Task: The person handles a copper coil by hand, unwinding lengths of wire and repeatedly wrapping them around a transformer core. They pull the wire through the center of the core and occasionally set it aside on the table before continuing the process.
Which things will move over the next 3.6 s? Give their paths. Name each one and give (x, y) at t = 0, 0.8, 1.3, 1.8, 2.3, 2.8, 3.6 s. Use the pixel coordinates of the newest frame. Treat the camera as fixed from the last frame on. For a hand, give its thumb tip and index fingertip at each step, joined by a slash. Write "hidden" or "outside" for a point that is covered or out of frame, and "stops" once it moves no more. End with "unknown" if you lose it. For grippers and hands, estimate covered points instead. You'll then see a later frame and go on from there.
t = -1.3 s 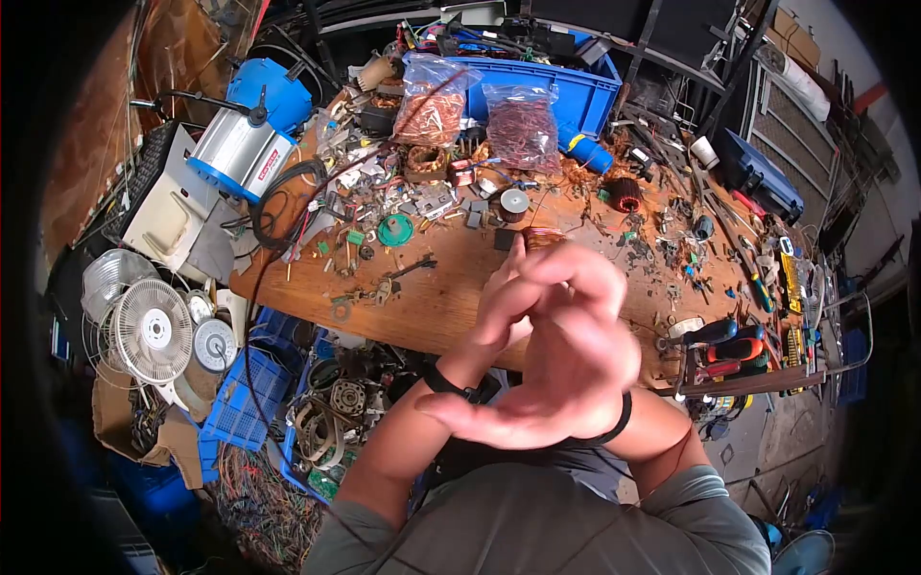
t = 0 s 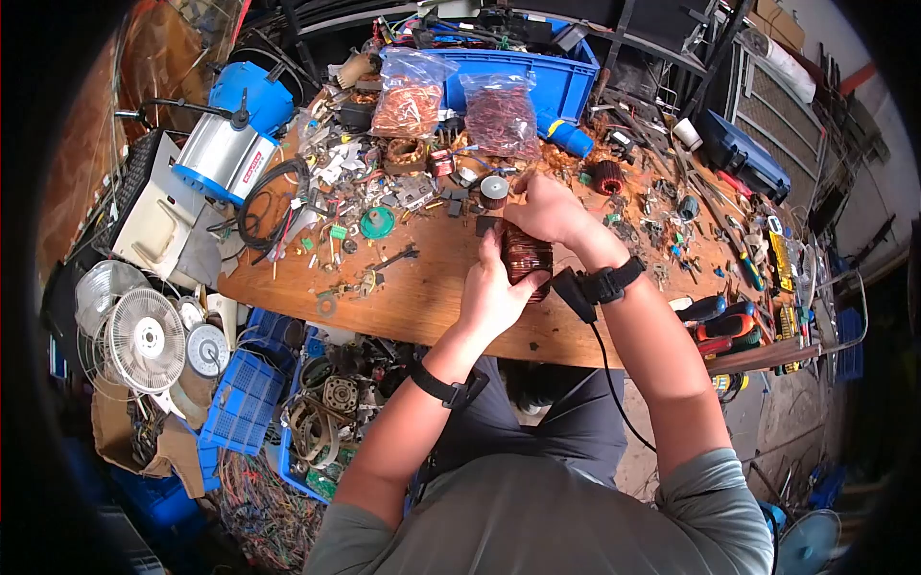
loose copper wire strand: hidden (543, 190) (554, 230) (575, 229) (576, 210) (558, 206) (586, 232)
left hand: (540, 273)/(492, 221) (542, 262)/(497, 216) (543, 260)/(499, 217) (547, 257)/(505, 213) (547, 247)/(496, 200) stops
right hand: (504, 211)/(518, 203) (542, 144)/(533, 144) (493, 216)/(488, 215) (541, 194)/(531, 186) (558, 174)/(551, 179) (575, 190)/(568, 187) (626, 139)/(613, 138)

